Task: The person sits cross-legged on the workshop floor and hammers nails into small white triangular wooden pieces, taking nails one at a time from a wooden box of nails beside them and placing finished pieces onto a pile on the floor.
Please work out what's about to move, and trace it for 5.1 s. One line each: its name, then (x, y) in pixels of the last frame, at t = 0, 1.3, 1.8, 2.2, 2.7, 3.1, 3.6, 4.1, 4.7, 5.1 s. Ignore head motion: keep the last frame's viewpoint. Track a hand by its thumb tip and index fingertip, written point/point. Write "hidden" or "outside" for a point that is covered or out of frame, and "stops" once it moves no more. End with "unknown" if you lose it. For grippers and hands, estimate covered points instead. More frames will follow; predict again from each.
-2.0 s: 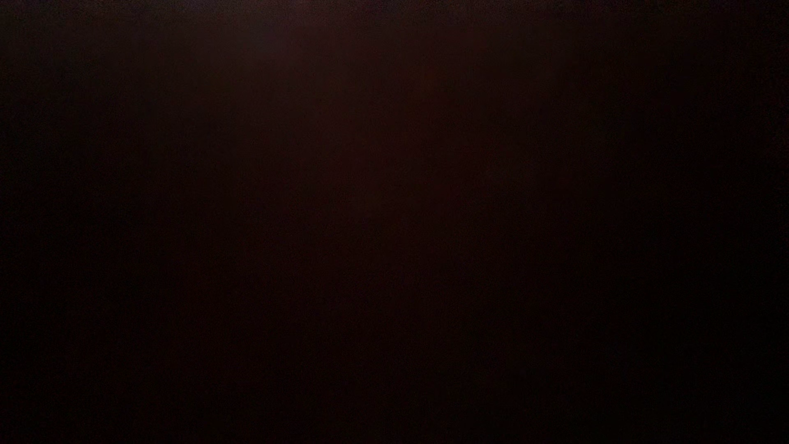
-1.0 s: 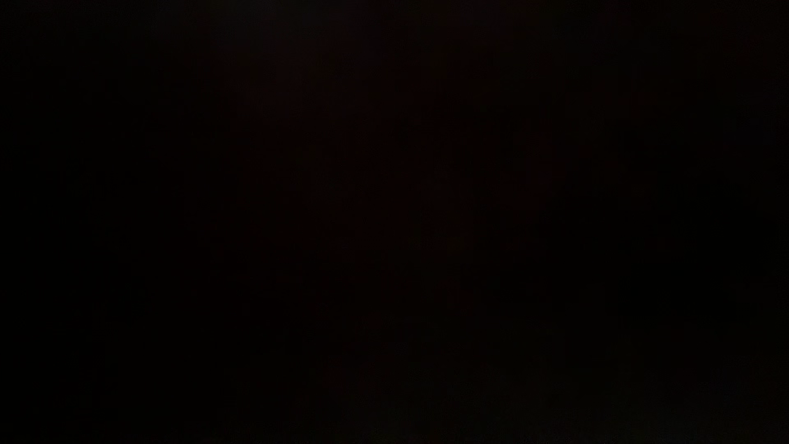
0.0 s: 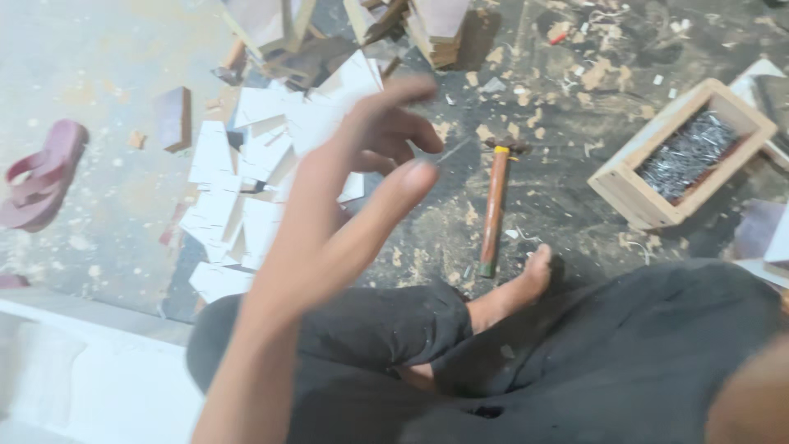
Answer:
thin white trapezoid panel: (357, 81) (357, 81) (352, 97) (390, 84) (421, 165) (374, 179) (413, 165) (410, 151) (450, 157) (443, 145)
thick mauve trapezoid wood block: (440, 15) (419, 118) (399, 233) (399, 233) (399, 233) (426, 205) (429, 200) (433, 203) (444, 195) (436, 186)
left hand: (434, 189)/(438, 112) (399, 150)/(388, 133) (419, 191)/(412, 167) (437, 214)/(428, 177) (420, 183)/(399, 163) (366, 184)/(354, 181) (402, 182)/(396, 174) (432, 186)/(423, 174) (415, 216)/(411, 185) (410, 177)/(402, 166)
right hand: (711, 17)/outside (443, 166)/(456, 140) (393, 136)/(405, 124) (441, 105)/(445, 99) (462, 184)/(459, 175) (414, 240)/(427, 182) (429, 212)/(435, 165) (451, 191)/(449, 182) (488, 176)/(483, 176) (478, 182)/(473, 181)

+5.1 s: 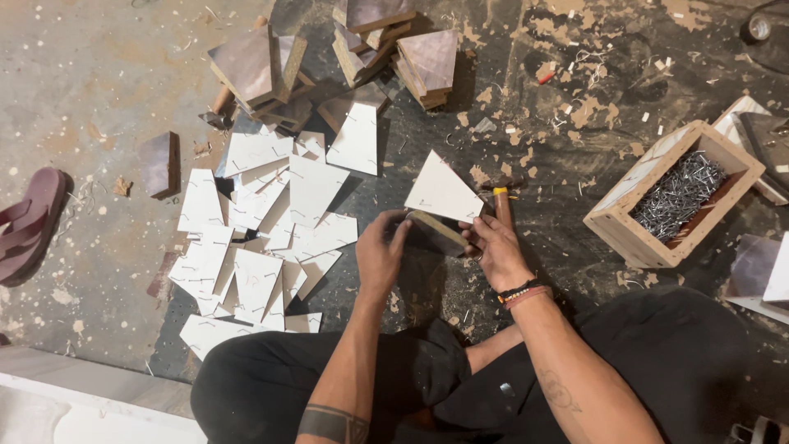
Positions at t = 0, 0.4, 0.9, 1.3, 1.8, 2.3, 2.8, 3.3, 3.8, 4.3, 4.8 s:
thin white trapezoid panel: (441, 190) (439, 194) (434, 204) (434, 210) (430, 193) stops
left hand: (409, 223)/(401, 210) (392, 217)/(388, 210) (410, 234)/(401, 198) (414, 240)/(410, 215) (413, 226)/(406, 205) (416, 225)/(408, 203) (419, 226)/(412, 198) (419, 230)/(412, 196) (417, 228)/(413, 202) (418, 226)/(412, 205) (415, 227)/(411, 209)
right hand: (477, 220)/(472, 219) (472, 223)/(470, 221) (467, 231)/(464, 228) (466, 235)/(463, 232) (465, 213)/(462, 207) stops

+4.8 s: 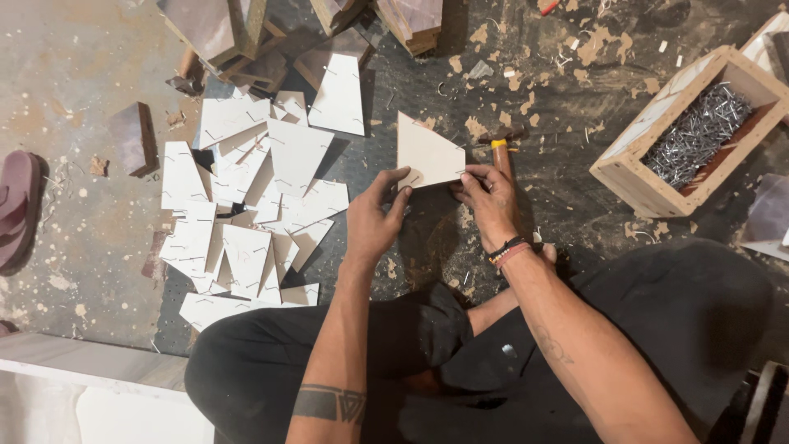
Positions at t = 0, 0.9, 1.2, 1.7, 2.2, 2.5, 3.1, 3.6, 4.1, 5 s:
hammer with wooden handle and yellow tape: (505, 175) (505, 175) (505, 175) (505, 175) (505, 175) (505, 175) (505, 175) (505, 175) (491, 205) (492, 243)
right hand: (465, 177)/(464, 171) (414, 192)/(414, 174) (418, 191)/(417, 181) (464, 174)/(476, 154) (461, 178)/(463, 155) (455, 174)/(454, 159) (454, 177)/(453, 164) (458, 185)/(462, 166) (485, 201)/(490, 189) (491, 239)/(488, 233)

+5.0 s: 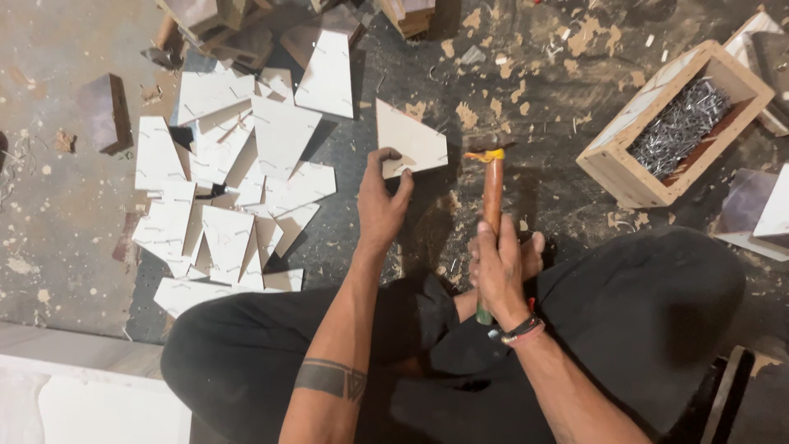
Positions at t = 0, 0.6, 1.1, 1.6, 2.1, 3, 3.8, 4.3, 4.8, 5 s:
hammer with wooden handle and yellow tape: (491, 220) (474, 212) (463, 221) (468, 209) (448, 240) (394, 260) (381, 263) (405, 270) (391, 284) (378, 290)
thin white trapezoid panel: (408, 139) (407, 141) (397, 142) (395, 144) (391, 143) (384, 147) (393, 151) (400, 152) (400, 146) (400, 144)
left hand: (407, 171)/(393, 153) (405, 172)/(391, 157) (401, 176)/(388, 160) (397, 173)/(384, 161) (393, 173)/(376, 149) (390, 185)/(372, 146) (394, 189)/(383, 153) (399, 192)/(384, 148) (397, 189)/(389, 165) (398, 189)/(392, 169)
right hand: (480, 225)/(477, 220) (488, 216)/(488, 212) (467, 217)/(468, 219) (473, 217)/(473, 226) (459, 219)/(458, 219) (445, 236)/(434, 236) (472, 231)/(460, 223) (467, 235)/(455, 238) (453, 244)/(440, 240) (449, 239)/(437, 237)

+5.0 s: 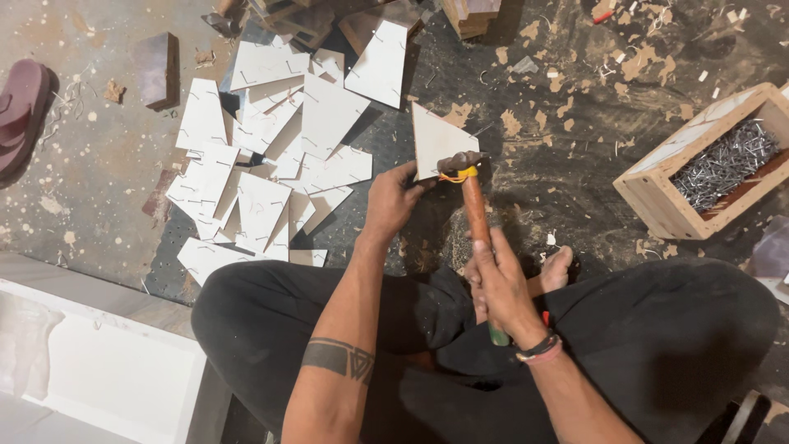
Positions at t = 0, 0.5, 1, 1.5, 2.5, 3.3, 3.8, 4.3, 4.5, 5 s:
hammer with wooden handle and yellow tape: (480, 234) (472, 238) (572, 249) (518, 235) (484, 218) (459, 199) (463, 201) (491, 198) (466, 198) (461, 203)
thin white trapezoid panel: (440, 139) (437, 141) (447, 146) (448, 146) (440, 132) (444, 119) (446, 123) (448, 125) (439, 121) (437, 122)
left hand: (431, 184)/(427, 163) (423, 188)/(422, 165) (436, 185)/(431, 167) (434, 186)/(431, 170) (428, 171)/(423, 146) (431, 163)/(425, 133) (430, 169)/(427, 135) (433, 167)/(432, 141) (433, 162)/(429, 133) (430, 163)/(422, 132)
right hand: (477, 239)/(464, 236) (469, 247)/(467, 246) (551, 260)/(531, 238) (501, 253)/(498, 237) (473, 227)/(486, 208) (461, 220)/(468, 201) (464, 227)/(474, 207) (481, 223)/(491, 206) (468, 228)/(468, 214) (462, 229)/(469, 213)

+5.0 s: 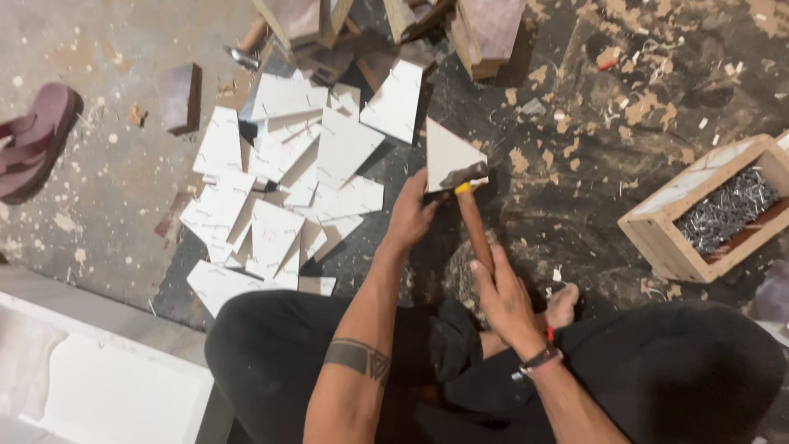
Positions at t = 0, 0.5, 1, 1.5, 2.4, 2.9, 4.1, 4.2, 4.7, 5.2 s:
hammer with wooden handle and yellow tape: (478, 241) (473, 240) (527, 239) (521, 242) stops
thin white trapezoid panel: (452, 157) (446, 156) (448, 162) (466, 254) (497, 191) (521, 179) stops
thick mauve trapezoid wood block: (493, 26) (493, 26) (493, 26) (493, 26) (499, 9) (471, 54) (480, 196) (475, 195) (459, 189) (494, 223)
left hand: (444, 195)/(437, 166) (439, 198)/(433, 170) (431, 183)/(416, 171) (462, 203)/(460, 213) (514, 77)/(501, 17) (450, 96)/(439, 79) (448, 190)/(440, 185) (448, 198)/(442, 189) (481, 223)/(496, 187) (464, 226)/(477, 202)
right hand: (475, 263)/(482, 247) (471, 268)/(477, 252) (515, 239)/(510, 246) (509, 218)/(493, 214) (531, 209)/(528, 203) (554, 204)/(547, 196) stops

